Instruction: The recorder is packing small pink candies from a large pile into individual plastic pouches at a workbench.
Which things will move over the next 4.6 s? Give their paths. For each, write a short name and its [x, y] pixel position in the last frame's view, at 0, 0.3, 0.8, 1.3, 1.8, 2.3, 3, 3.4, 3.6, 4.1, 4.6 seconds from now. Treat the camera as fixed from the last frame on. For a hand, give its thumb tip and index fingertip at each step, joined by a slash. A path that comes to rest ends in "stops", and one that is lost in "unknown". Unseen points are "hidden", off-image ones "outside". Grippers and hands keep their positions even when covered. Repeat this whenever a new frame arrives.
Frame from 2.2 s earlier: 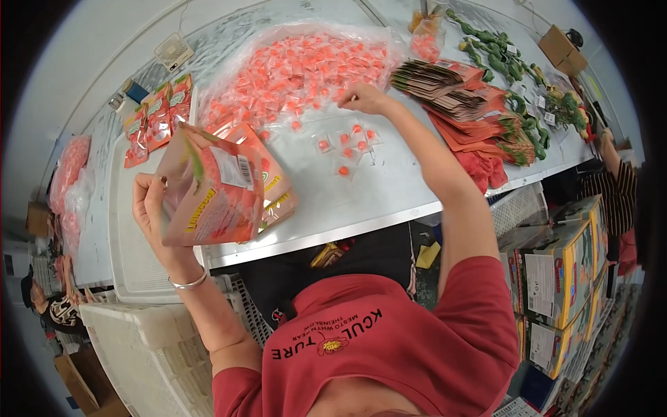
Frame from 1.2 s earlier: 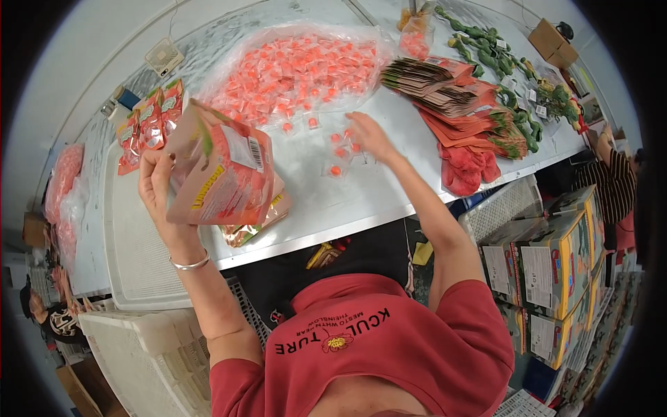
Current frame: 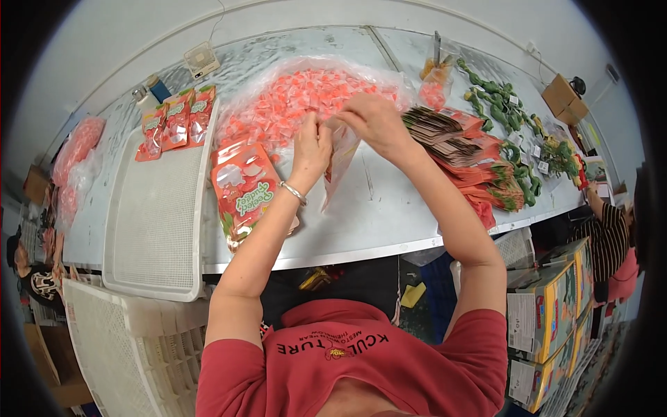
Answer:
red Peeled Fudge pouch: [339, 162] [330, 121] [230, 168] [248, 188] [257, 189] [250, 187] [250, 182] [243, 182] [270, 171] [351, 176] [341, 179]
handful of wrapped pink candies: hidden hidden hidden [356, 180] [353, 175] [356, 176] [356, 176] [356, 176] [356, 178] [366, 114] hidden
left hand: [322, 126]/[318, 129] [312, 103]/[307, 106] [200, 144]/[198, 159] [213, 162]/[212, 176] [223, 158]/[220, 174] [209, 159]/[206, 176] [208, 154]/[206, 169] [196, 156]/[195, 170] [226, 143]/[226, 155] [338, 134]/[336, 141] [331, 137]/[329, 144]
right hand: [342, 124]/[342, 117] [335, 168]/[324, 145] [298, 147]/[307, 129] [359, 154]/[356, 146] [333, 201]/[342, 165] [379, 163]/[378, 153] [383, 149]/[377, 140] [347, 166]/[345, 149] [335, 187]/[338, 175] [353, 102]/[350, 96] [351, 124]/[349, 129]

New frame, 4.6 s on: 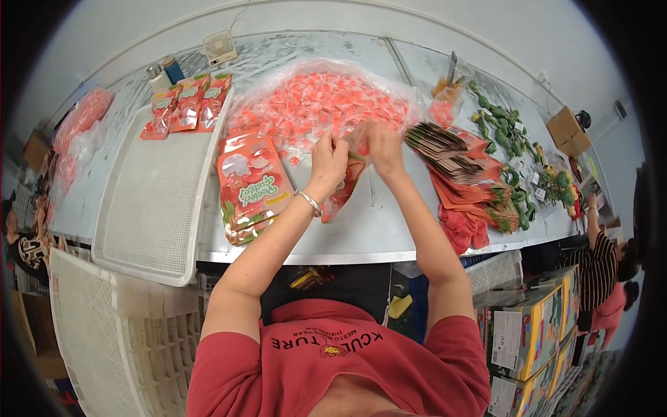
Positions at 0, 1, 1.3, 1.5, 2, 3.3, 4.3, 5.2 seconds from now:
red Peeled Fudge pouch: [345, 182] [337, 196] [327, 189] [325, 185] [321, 177] [254, 160] [229, 126] [183, 119]
left hand: [340, 140]/[337, 147] [364, 143]/[360, 160] [351, 142]/[345, 157] [311, 142]/[309, 159] [317, 152]/[319, 143] [265, 136]/[268, 125] [190, 139]/[179, 130] [178, 148]/[179, 141]
right hand: [363, 130]/[359, 135] [362, 221]/[363, 195] [358, 199]/[367, 181] [341, 174]/[344, 157] [343, 155]/[347, 126] [289, 141]/[282, 135] [247, 107]/[247, 103] [205, 97]/[207, 90]

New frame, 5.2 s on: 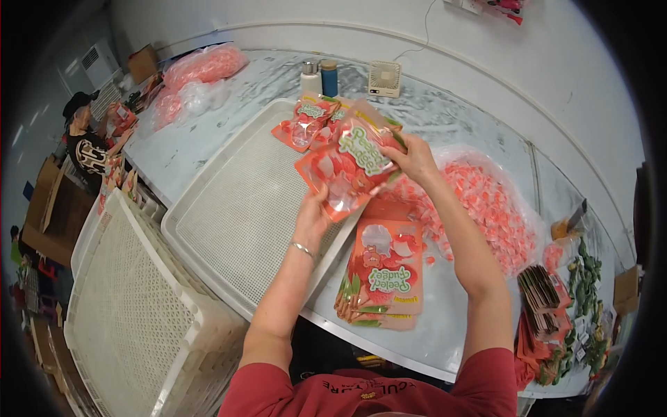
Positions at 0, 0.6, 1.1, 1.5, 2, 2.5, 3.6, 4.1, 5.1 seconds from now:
red Peeled Fudge pouch: [352, 162] [278, 121] [297, 112] [288, 116] stops
red Peeled Fudge pouch: [387, 266] [387, 266] [387, 266] [387, 266] [401, 251] [401, 268] [421, 286] [417, 287] [426, 296]
handful of wrapped pink candies: hidden hidden hidden hidden hidden hidden [496, 295] [492, 330] [492, 330]
left hand: [325, 182]/[327, 172] [266, 131]/[261, 132] [303, 130]/[300, 130] [383, 289]/[391, 280] [392, 286]/[383, 282] [402, 279]/[393, 279] [424, 270]/[413, 274] [413, 273]/[403, 280] [427, 280]/[414, 287]
right hand: [384, 150]/[386, 139] [494, 293]/[492, 292] [446, 240]/[465, 220] [436, 266]/[448, 249] [446, 288]/[462, 271] [427, 294]/[431, 284] [458, 279]/[465, 273] [488, 308]/[492, 300] [490, 292]/[490, 286]

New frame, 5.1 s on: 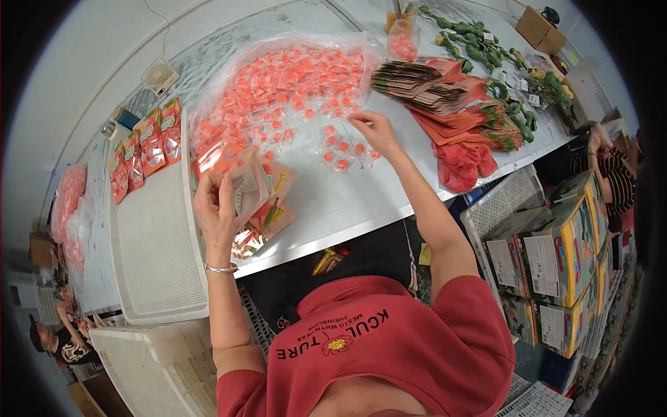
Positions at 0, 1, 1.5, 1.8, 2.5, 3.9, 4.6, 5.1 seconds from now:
red Peeled Fudge pouch: [244, 186] [228, 182] [274, 140] [317, 113] [300, 97] [263, 138] [326, 115] [222, 104]
handful of wrapped pink candies: [347, 150] [347, 150] [344, 150] [372, 72] hidden hidden hidden hidden
handful of wrapped pink candies: hidden hidden hidden hidden hidden [356, 142] [319, 74] hidden
left hand: [227, 176]/[226, 189] [207, 172]/[208, 188] [258, 129]/[254, 140] [303, 104]/[296, 109] [282, 71]/[276, 76] [237, 111]/[240, 126] [302, 77]/[300, 87] [178, 92]/[185, 98]
right hand: [353, 124]/[349, 119] [364, 132]/[358, 124] [333, 152]/[333, 145] [358, 65]/[352, 68] [295, 93]/[294, 91] [345, 147]/[347, 141] [313, 75]/[310, 72] [269, 64]/[266, 55]

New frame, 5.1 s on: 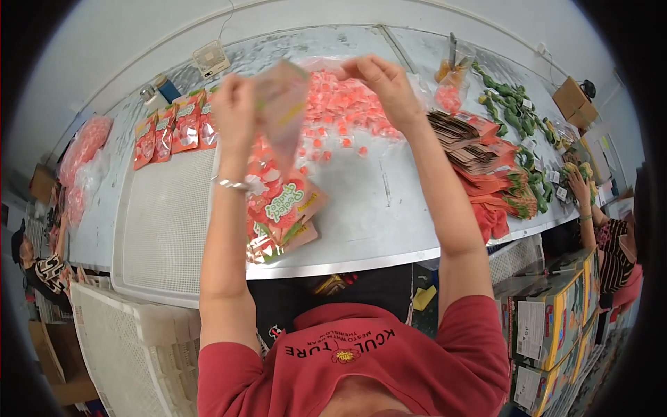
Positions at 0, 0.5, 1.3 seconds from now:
red Peeled Fudge pouch: [281, 109] [249, 196] [290, 193]
handful of wrapped pink candies: hidden [351, 150] [376, 189]
left hand: [247, 84]/[251, 92] [216, 167]/[217, 185] [248, 160]/[251, 173]
right hand: [342, 88]/[337, 77] [331, 170]/[329, 157] [373, 148]/[369, 140]

